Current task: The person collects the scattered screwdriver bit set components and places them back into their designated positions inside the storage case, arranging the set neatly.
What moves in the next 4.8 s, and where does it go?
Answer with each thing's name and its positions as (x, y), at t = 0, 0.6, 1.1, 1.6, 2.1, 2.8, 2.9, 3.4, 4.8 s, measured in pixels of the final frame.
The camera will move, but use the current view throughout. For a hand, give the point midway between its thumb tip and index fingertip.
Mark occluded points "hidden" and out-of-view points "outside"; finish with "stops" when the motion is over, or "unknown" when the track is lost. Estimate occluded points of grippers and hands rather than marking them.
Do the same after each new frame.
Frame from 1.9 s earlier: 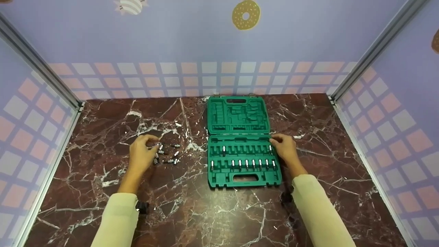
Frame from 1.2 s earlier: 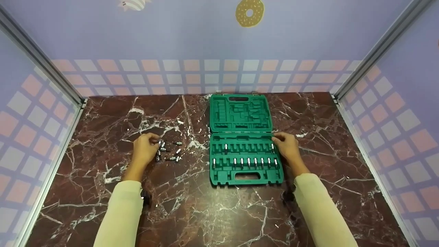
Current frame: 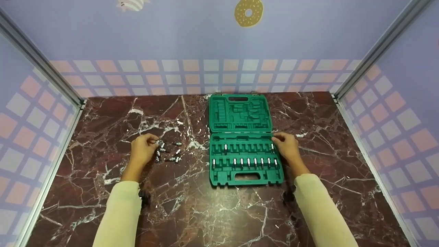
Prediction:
silver socket bit with dark tip: (157, 142) (168, 140) (185, 142) (198, 146) (214, 152) (227, 158) (228, 159) (228, 163) (228, 164)
left hand: (156, 139) (168, 136) (185, 140) (198, 144) (213, 151) (226, 157) stops

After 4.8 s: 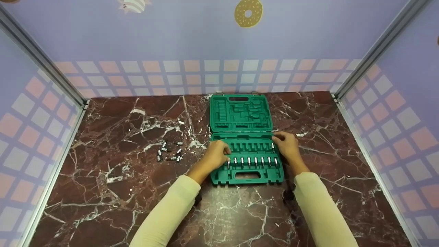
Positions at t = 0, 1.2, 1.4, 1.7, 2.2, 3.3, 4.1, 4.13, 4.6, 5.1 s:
left hand: (229, 153) (210, 146) (204, 146) (194, 147) (176, 153) (158, 158) (156, 157) (156, 157) (155, 156) (159, 153)

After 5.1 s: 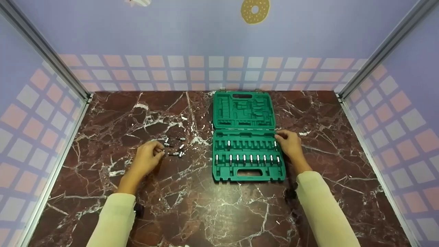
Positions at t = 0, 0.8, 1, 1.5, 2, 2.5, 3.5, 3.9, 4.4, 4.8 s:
silver socket bit with dark tip: (163, 151) (183, 148) (190, 148) (206, 149) (217, 152) (223, 153) (224, 157) stops
left hand: (162, 148) (182, 146) (189, 146) (204, 147) (215, 150) (221, 151) stops

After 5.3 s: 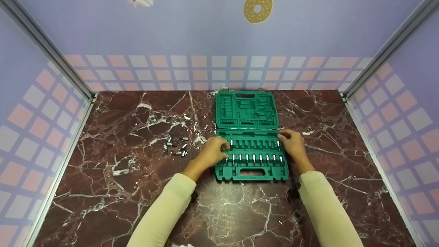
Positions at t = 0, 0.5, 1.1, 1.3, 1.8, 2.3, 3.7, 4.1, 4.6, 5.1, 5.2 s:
silver socket bit with dark tip: (165, 148) (165, 148) (165, 148) (165, 148) (165, 148) (165, 148) (164, 146) (166, 143) (179, 138) (195, 136) (199, 136)
left hand: (227, 150) (222, 145) (203, 141) (195, 140) (177, 141) (165, 143) (161, 144) (163, 141) (176, 135) (193, 134) (198, 134)

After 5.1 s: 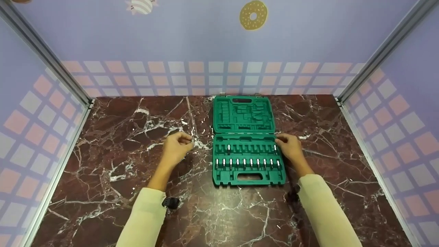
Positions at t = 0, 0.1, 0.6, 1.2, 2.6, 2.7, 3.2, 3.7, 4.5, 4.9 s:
silver socket bit with dark tip: (192, 141) (196, 140) (219, 139) (246, 140) (270, 145) (270, 146) stops
left hand: (191, 139) (195, 138) (218, 137) (244, 138) (269, 142) (269, 142) (267, 141) (266, 140) (265, 138) (260, 136)

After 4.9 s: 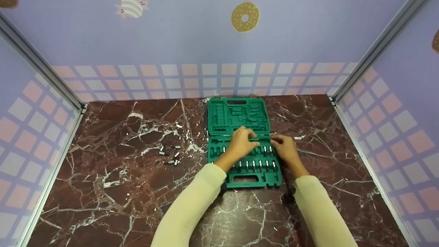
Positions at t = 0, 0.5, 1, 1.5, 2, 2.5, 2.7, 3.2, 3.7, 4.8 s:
silver socket bit with dark tip: (162, 148) (162, 148) (162, 148) (162, 148) (162, 148) (161, 148) (161, 148) (161, 147) (161, 146) (170, 140)
left hand: (255, 138) (241, 139) (220, 139) (199, 140) (179, 138) (162, 140) (160, 141) (160, 143) (159, 144) (169, 137)

